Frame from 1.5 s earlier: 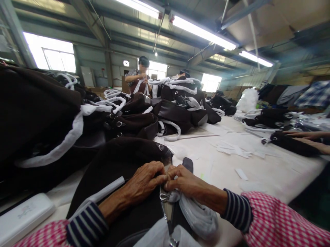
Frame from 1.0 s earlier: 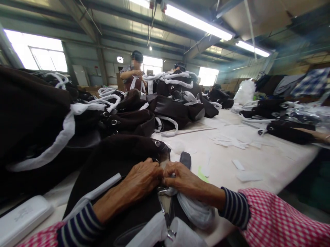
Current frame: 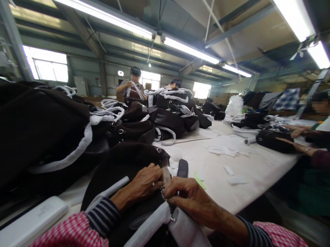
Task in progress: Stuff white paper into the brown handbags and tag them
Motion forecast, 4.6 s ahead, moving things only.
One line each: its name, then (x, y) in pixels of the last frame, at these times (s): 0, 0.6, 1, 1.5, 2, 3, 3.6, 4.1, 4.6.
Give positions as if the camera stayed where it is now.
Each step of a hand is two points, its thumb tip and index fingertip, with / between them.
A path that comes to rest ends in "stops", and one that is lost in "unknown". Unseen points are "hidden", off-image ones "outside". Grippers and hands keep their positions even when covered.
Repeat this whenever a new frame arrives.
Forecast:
dark brown handbag with white-wrapped handles: (129, 196) (131, 179) (135, 177) (133, 183) (133, 185) (133, 188) (131, 186) (141, 184) (135, 195)
coiled strap wrapped in white paper: (187, 226) (189, 195) (188, 191) (187, 192) (184, 195) (185, 199) (185, 198) (192, 196) (190, 200)
left hand: (161, 182)/(160, 184) (165, 162)/(161, 169) (168, 164)/(161, 167) (167, 164)/(163, 167) (167, 164)/(164, 169) (167, 166)/(164, 172) (165, 168)/(162, 175) (166, 166)/(163, 169) (158, 203)/(168, 204)
right hand: (169, 203)/(165, 204) (166, 158)/(166, 159) (169, 161)/(168, 165) (168, 159)/(170, 164) (165, 162)/(166, 166) (164, 163)/(167, 168) (163, 166)/(166, 170) (179, 169)/(178, 168) (192, 224)/(182, 194)

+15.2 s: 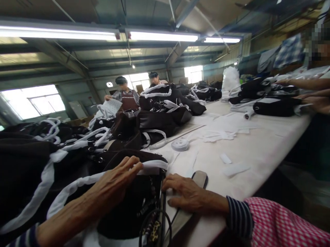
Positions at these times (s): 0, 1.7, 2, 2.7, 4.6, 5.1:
dark brown handbag with white-wrapped handles: (129, 199) (118, 210) (120, 207) (116, 208) (104, 230) (105, 230)
left hand: (123, 178)/(140, 171) (162, 230)/(160, 217) unknown
right hand: (170, 201)/(163, 195) (169, 196)/(159, 199) (170, 199)/(155, 197) unknown

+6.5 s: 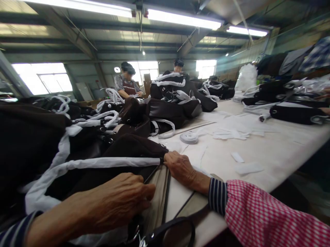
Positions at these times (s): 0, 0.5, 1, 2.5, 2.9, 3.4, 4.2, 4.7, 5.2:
dark brown handbag with white-wrapped handles: (119, 189) (122, 185) (122, 185) (131, 178) (129, 182) (129, 181) (130, 178) (130, 178) (124, 186)
small green tag: hidden hidden hidden hidden hidden hidden (202, 164) (200, 149) (163, 172)
right hand: (167, 163)/(166, 164) (169, 162)/(168, 165) (170, 161)/(168, 163) (185, 165)/(183, 167) (207, 170)/(200, 169) (207, 172)/(204, 175) (207, 159)/(208, 164) (202, 154)/(209, 156) (165, 174)/(169, 184)

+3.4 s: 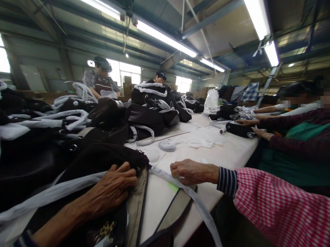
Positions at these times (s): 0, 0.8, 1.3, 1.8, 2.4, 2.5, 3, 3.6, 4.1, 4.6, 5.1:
dark brown handbag with white-wrapped handles: (95, 198) (99, 193) (98, 193) (88, 205) (90, 205) (90, 205) (91, 204) (96, 199) (97, 200) (93, 203) (92, 203)
small green tag: hidden (177, 171) (177, 157) (140, 182) (139, 182) (138, 182) (137, 181) (139, 181) hidden hidden hidden
left hand: (123, 190)/(129, 194) (124, 189)/(129, 192) (124, 188)/(130, 192) (124, 187)/(128, 190) (128, 189)/(134, 193) (129, 189)/(133, 193) (125, 189)/(130, 193) (127, 189)/(132, 193) (128, 188)/(130, 194) (128, 184)/(131, 187) (129, 187)/(129, 191)
right hand: (182, 178)/(179, 182) (183, 166)/(183, 171) (179, 161)/(184, 163) (142, 184)/(146, 195) (136, 184)/(142, 188) (136, 184)/(142, 187) (146, 183)/(146, 187) (152, 188)/(141, 186) (146, 189)/(136, 189) (147, 187)/(137, 186) (139, 193)/(140, 193)

